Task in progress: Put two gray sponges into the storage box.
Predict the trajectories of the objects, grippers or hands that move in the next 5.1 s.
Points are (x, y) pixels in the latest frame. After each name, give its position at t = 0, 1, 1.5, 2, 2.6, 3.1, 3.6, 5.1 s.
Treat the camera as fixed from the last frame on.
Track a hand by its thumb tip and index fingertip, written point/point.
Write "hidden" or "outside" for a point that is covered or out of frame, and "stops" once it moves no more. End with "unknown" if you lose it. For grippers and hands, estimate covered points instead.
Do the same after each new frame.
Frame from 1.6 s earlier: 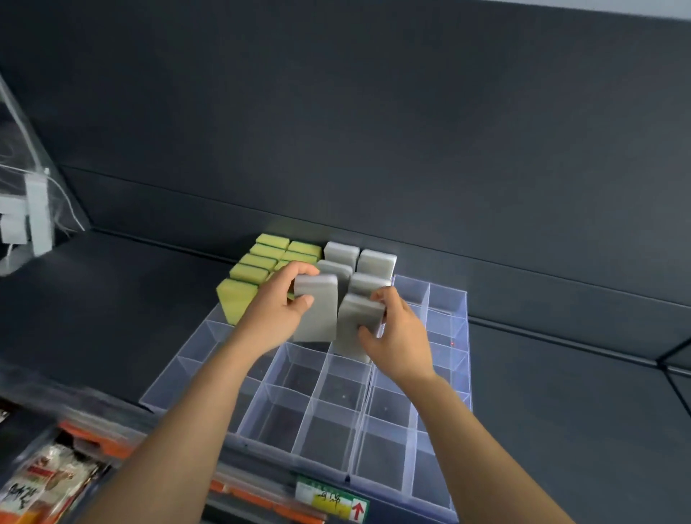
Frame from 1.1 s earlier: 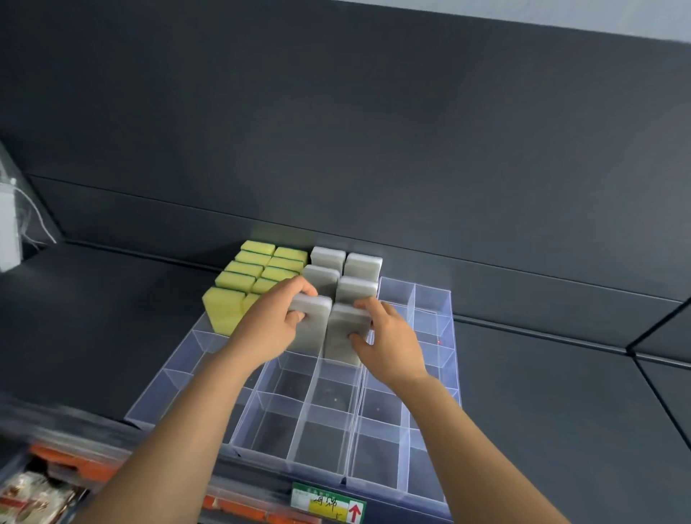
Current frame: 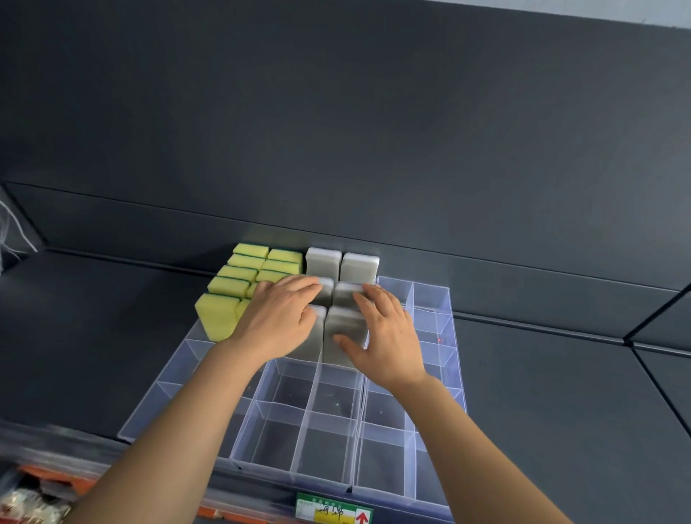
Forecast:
left hand: (307, 300)/(322, 283) (306, 302)/(320, 283) (392, 358)/(409, 342) (611, 441)/(622, 422) outside outside outside outside
right hand: (337, 334)/(355, 297) (337, 336)/(364, 297) (468, 384)/(493, 351) outside outside outside outside outside

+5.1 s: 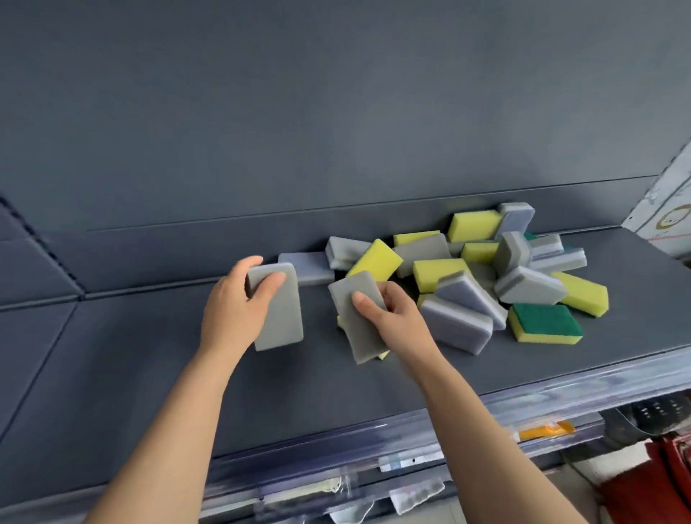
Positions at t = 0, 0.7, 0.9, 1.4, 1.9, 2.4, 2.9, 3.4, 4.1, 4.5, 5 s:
gray sponge: (276, 307) outside outside outside outside outside outside outside outside outside outside
gray sponge: (360, 317) (37, 429) outside outside outside outside outside outside outside outside outside
left hand: (276, 272)/(261, 257) outside outside outside outside outside outside outside outside outside outside
right hand: (353, 295)/(361, 298) (29, 404)/(34, 365) outside outside outside outside outside outside outside outside outside

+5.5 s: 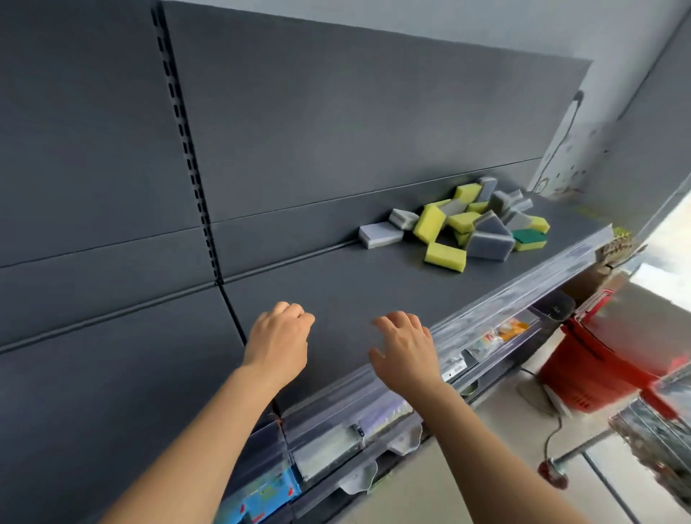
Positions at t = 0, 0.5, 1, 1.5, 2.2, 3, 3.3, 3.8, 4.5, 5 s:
gray sponge: (489, 246) (489, 246) (489, 246) (489, 246) (477, 245) (336, 369) (226, 479) outside outside outside
gray sponge: (491, 225) (491, 225) (491, 225) (491, 230) (491, 230) (348, 326) (260, 399) (52, 442) outside outside
left hand: (301, 335)/(309, 321) (415, 280)/(418, 269) (473, 244)/(470, 229) (490, 226)/(472, 236) (498, 242)/(465, 223) (324, 360)/(308, 339) (207, 470)/(178, 448) outside outside outside
right hand: (370, 343)/(373, 314) (456, 298)/(463, 276) (491, 245)/(500, 229) (494, 230)/(494, 220) (490, 207)/(474, 214) (337, 291)/(324, 291) (245, 360)/(228, 352) (21, 402)/(18, 376) outside outside

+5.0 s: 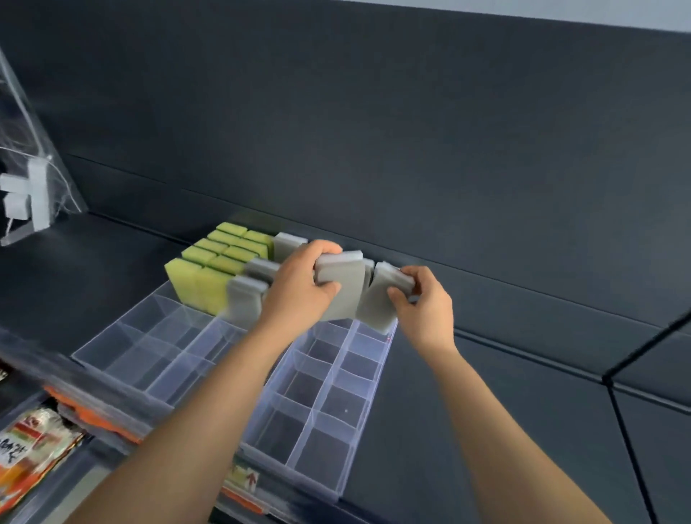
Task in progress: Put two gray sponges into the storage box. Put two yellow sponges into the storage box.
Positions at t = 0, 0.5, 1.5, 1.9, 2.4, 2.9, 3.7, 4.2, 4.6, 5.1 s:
gray sponge: (341, 285) (344, 286) (348, 303) (344, 301) stops
gray sponge: (384, 296) (375, 315) stops
left hand: (333, 283)/(342, 251) (331, 284)/(346, 258) (332, 293)/(348, 278) (363, 311)/(379, 294) (470, 428)/(496, 420) outside outside outside outside outside
right hand: (392, 288)/(398, 273) (383, 310)/(387, 293) (383, 312)/(387, 295) (411, 332)/(431, 309) (591, 481)/(611, 451) outside outside outside outside outside

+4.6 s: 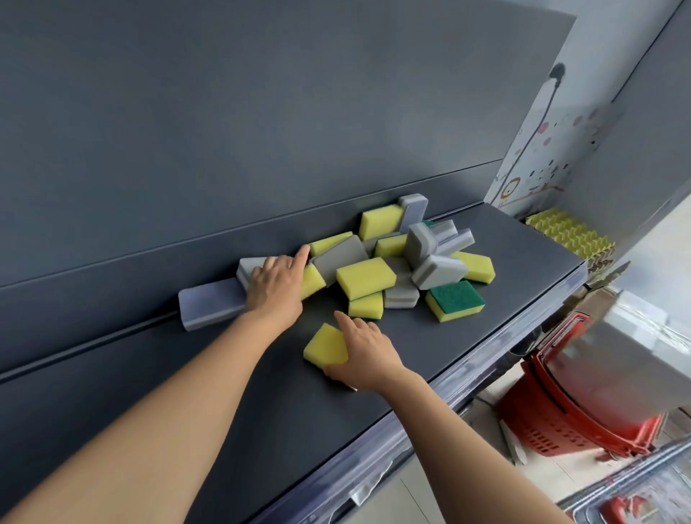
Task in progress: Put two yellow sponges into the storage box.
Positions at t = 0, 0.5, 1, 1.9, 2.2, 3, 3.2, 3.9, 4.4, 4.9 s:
yellow sponge: (307, 281) (231, 339) outside hidden hidden hidden hidden hidden hidden hidden
yellow sponge: (329, 348) (305, 353) outside hidden hidden hidden hidden hidden hidden hidden
left hand: (297, 290)/(303, 241) (236, 338)/(212, 303) outside unknown
right hand: (324, 366)/(337, 310) (289, 337)/(294, 306) (44, 495)/(41, 454) unknown

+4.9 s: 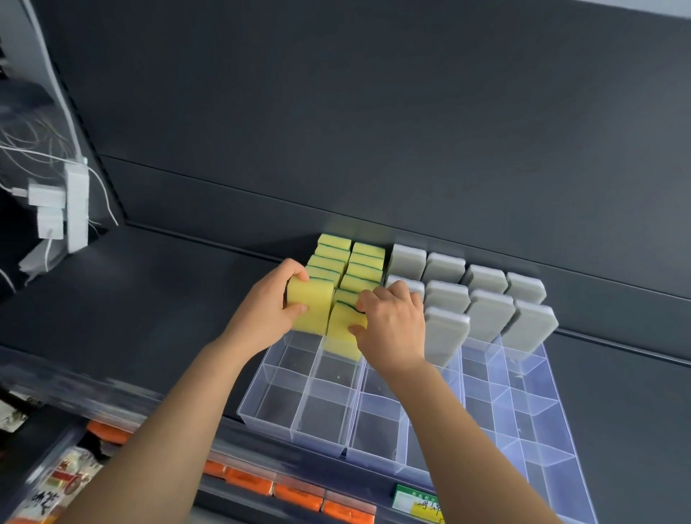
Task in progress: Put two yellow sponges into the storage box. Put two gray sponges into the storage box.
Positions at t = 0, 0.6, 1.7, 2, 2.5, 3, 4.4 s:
yellow sponge: (310, 306) (307, 321) (337, 334) stops
left hand: (305, 304)/(306, 283) (312, 316)/(303, 303) (527, 368)/(535, 344) (655, 439)/(656, 411) outside outside outside
right hand: (352, 344)/(366, 321) (349, 336)/(363, 318) (609, 418)/(629, 395) outside outside outside outside

